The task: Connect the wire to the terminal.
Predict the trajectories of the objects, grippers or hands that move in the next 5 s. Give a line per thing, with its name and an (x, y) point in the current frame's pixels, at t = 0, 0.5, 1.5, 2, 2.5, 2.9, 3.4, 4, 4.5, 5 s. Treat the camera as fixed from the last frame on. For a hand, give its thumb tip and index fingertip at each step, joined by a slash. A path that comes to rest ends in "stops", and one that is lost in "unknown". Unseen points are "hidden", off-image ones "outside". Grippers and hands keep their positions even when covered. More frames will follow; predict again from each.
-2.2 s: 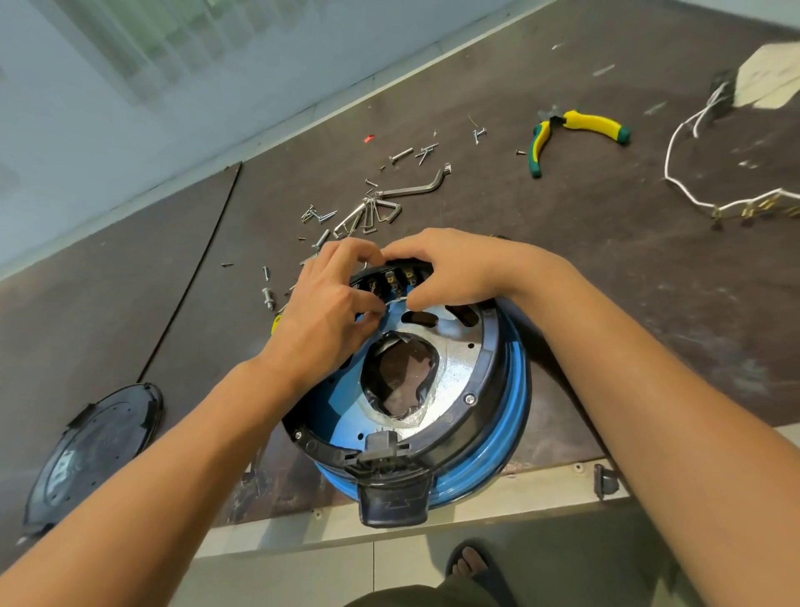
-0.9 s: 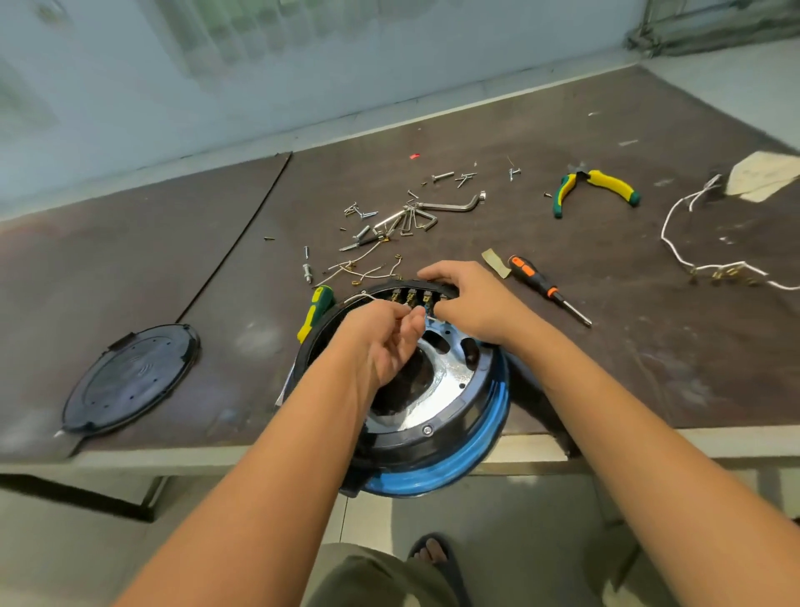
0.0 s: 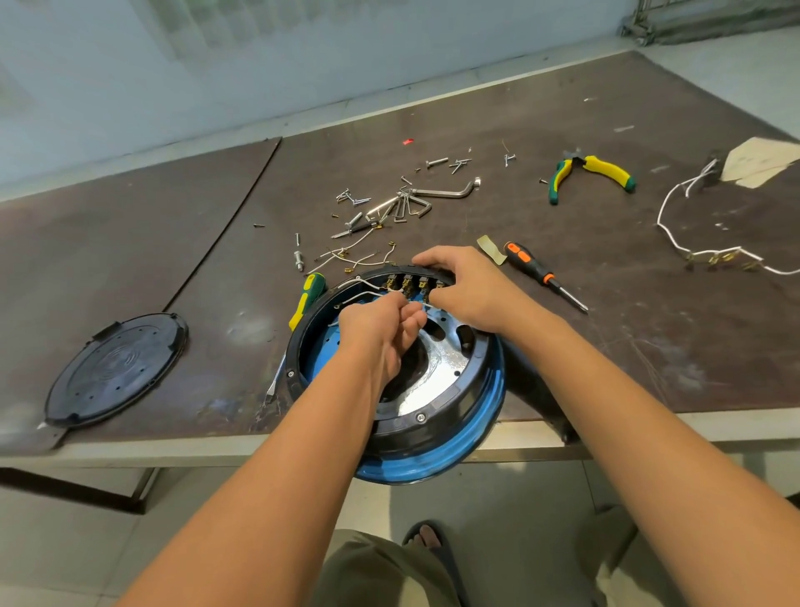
left hand: (406, 299)/(415, 306) (407, 299)/(412, 307) (406, 303)/(415, 307) (387, 306)/(398, 304) (389, 302)/(399, 301) (381, 299)/(392, 300) (385, 307)/(389, 307) (389, 299)/(394, 301) stops
right hand: (437, 295)/(413, 258) (435, 295)/(412, 259) (433, 298)/(411, 240) (434, 297)/(407, 256) stops

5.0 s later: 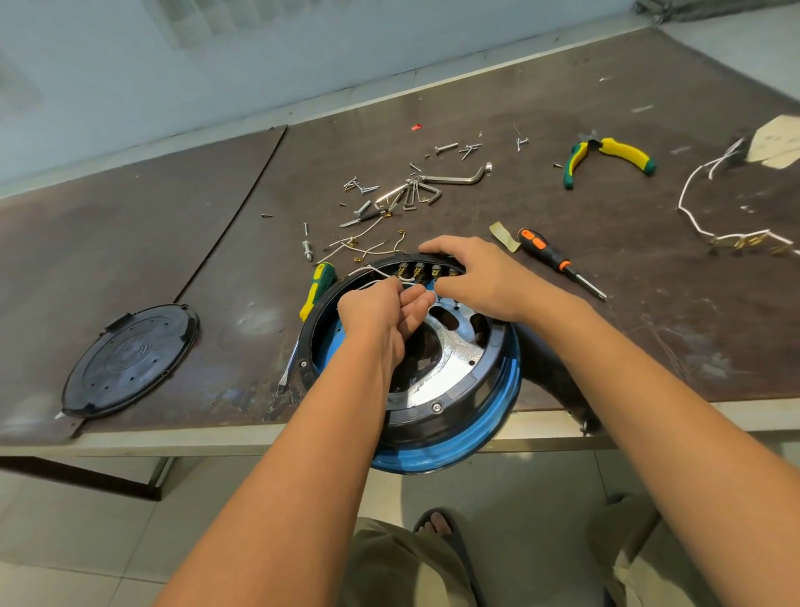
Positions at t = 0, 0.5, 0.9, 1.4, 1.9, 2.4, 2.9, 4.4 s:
left hand: (399, 286)/(409, 291) (399, 291)/(404, 291) (399, 297)/(408, 291) (402, 294)/(413, 292) (405, 295)/(409, 294) (407, 297)/(418, 293) (400, 300)/(414, 295) (429, 288)/(442, 296)
right hand: (439, 283)/(418, 244) (436, 287)/(416, 253) (445, 287)/(412, 242) (449, 286)/(413, 244) (450, 284)/(412, 243) (448, 284)/(410, 245) (448, 284)/(410, 241) (444, 281)/(430, 233)

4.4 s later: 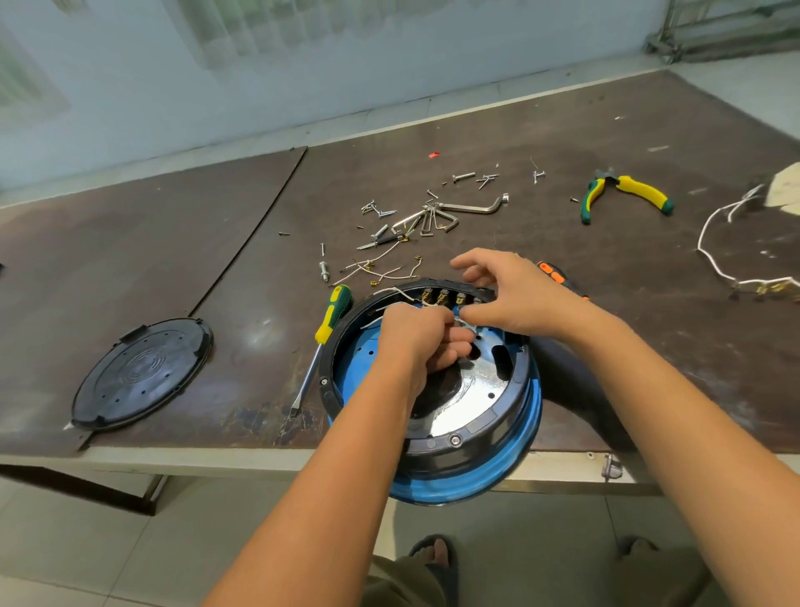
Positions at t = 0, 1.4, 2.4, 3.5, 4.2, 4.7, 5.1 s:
round blue and black cooker base: (429, 382) (406, 378) (400, 372) stops
short white wire with metal ends: (431, 312) (372, 311) stops
white wire with brass connectors: (379, 275) (379, 275) (376, 274) (373, 251) (382, 259) (395, 372) (393, 382)
left hand: (448, 318)/(460, 327) (392, 316)/(393, 282) (395, 308)/(386, 282) (398, 311)/(386, 286) (396, 286)/(374, 244) (386, 350)/(399, 328) (386, 386)/(394, 365)
right hand: (463, 311)/(450, 263) (416, 282)/(413, 274) (389, 262)/(387, 265) (382, 245)/(385, 242) (414, 284)/(412, 277) (397, 388)/(398, 378) (398, 397)/(396, 394)

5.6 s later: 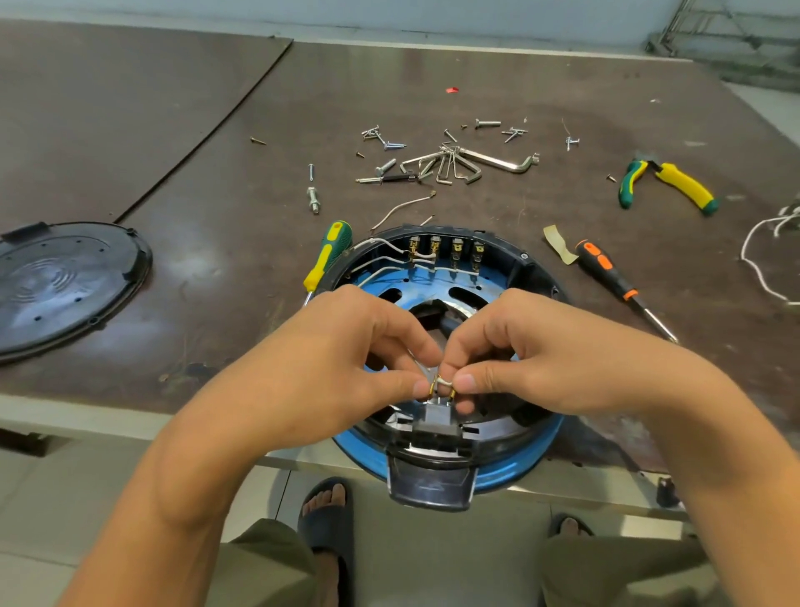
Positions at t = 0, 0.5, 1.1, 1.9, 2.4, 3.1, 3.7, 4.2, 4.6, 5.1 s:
white wire with brass connectors: (440, 382) (439, 386) (437, 387) (422, 389) (444, 402) (433, 396) (433, 402) stops
left hand: (435, 383)/(446, 364) (422, 383)/(438, 377) (416, 372)/(444, 374) (453, 403)/(454, 348) (447, 379)/(475, 300) (448, 479)/(453, 378) (454, 444)/(426, 392) (452, 452)/(429, 393) (452, 447)/(438, 405) (451, 446)/(430, 403)
right hand: (446, 382)/(444, 402) (443, 383)/(443, 404) (441, 382)/(443, 403) (444, 391)/(436, 399) (443, 395)/(429, 401) (440, 396)/(448, 398) (441, 396)/(456, 398) (450, 398)/(450, 399) (443, 401)/(451, 402) (440, 405)/(446, 406)

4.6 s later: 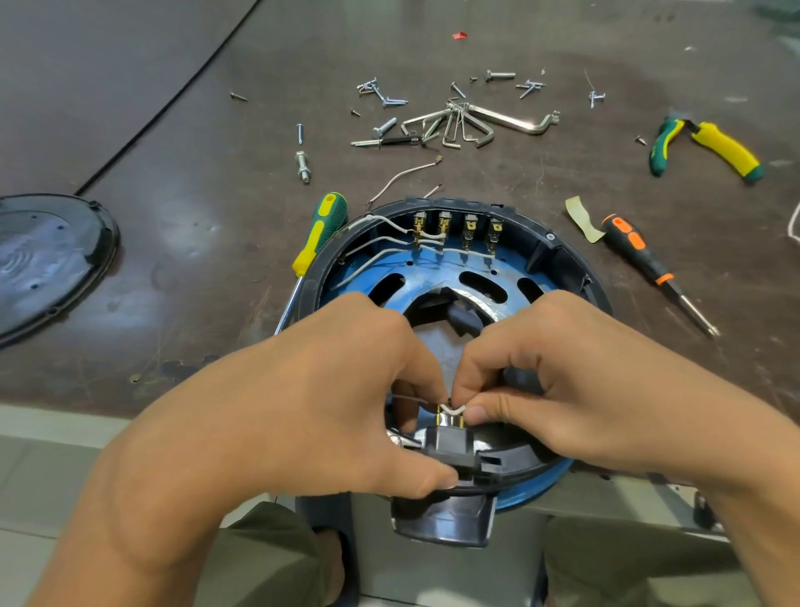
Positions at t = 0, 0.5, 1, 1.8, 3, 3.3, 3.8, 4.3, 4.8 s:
white wire with brass connectors: (442, 408) (442, 410) (445, 404) (407, 389) stops
white wire with brass connectors: (431, 193) (431, 193) (431, 193) (431, 193) (418, 192) (446, 119) (401, 195) (484, 220) (450, 114)
left hand: (472, 488)/(451, 421) (470, 484)/(441, 415) (478, 504)/(477, 378) (474, 313)/(476, 304) (318, 205)/(351, 157) (371, 127)/(358, 80) (417, 143)/(426, 124) (477, 218)/(487, 239) (424, 109)/(438, 128)
right hand: (456, 416)/(466, 417) (453, 421)/(459, 421) (480, 361)/(470, 368) (520, 173)/(492, 161) (431, 184)/(438, 187) (446, 148)/(463, 171) (475, 227)/(469, 236) (497, 226)/(490, 199) (491, 231)/(488, 195)

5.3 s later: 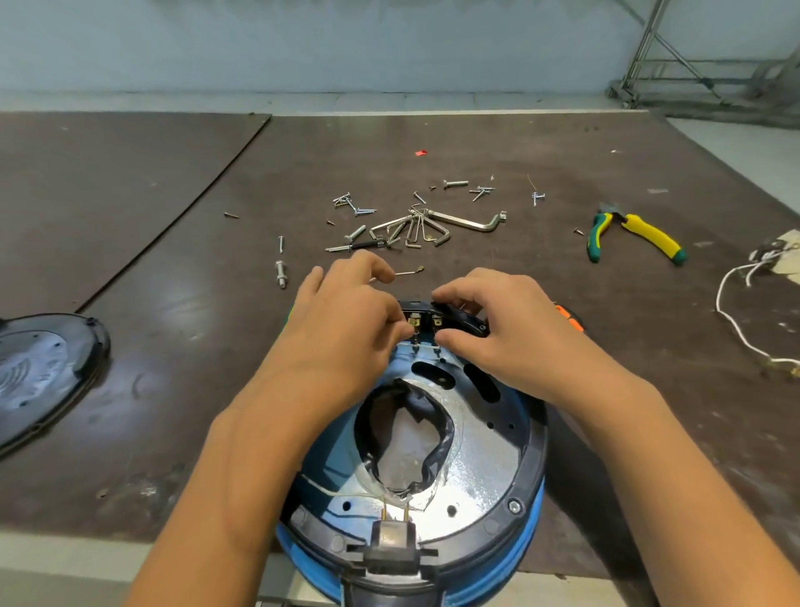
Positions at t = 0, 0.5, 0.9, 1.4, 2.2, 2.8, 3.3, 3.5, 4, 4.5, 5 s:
white wire with brass ring ends: (400, 274) (400, 274) (400, 274) (400, 274) (400, 274) (400, 274) (389, 278) (400, 283) (441, 297) (442, 335) (435, 353)
left hand: (413, 320)/(408, 324) (416, 324)/(410, 326) (416, 320)/(404, 327) (420, 320)/(411, 326) (405, 338)/(406, 284) (396, 341)/(403, 297) (388, 328)/(399, 305) (391, 334)/(396, 303) (420, 292)/(418, 255) (451, 337)/(443, 326) (431, 350)/(427, 346)
right hand: (433, 331)/(426, 296) (419, 324)/(411, 288) (414, 322)/(415, 295) (413, 319)/(405, 285) (422, 325)/(414, 289) (502, 298)/(460, 282) (430, 276)/(421, 279) (444, 284)/(438, 285) (478, 294)/(469, 300) (452, 331)/(441, 325) (440, 348)/(426, 283)

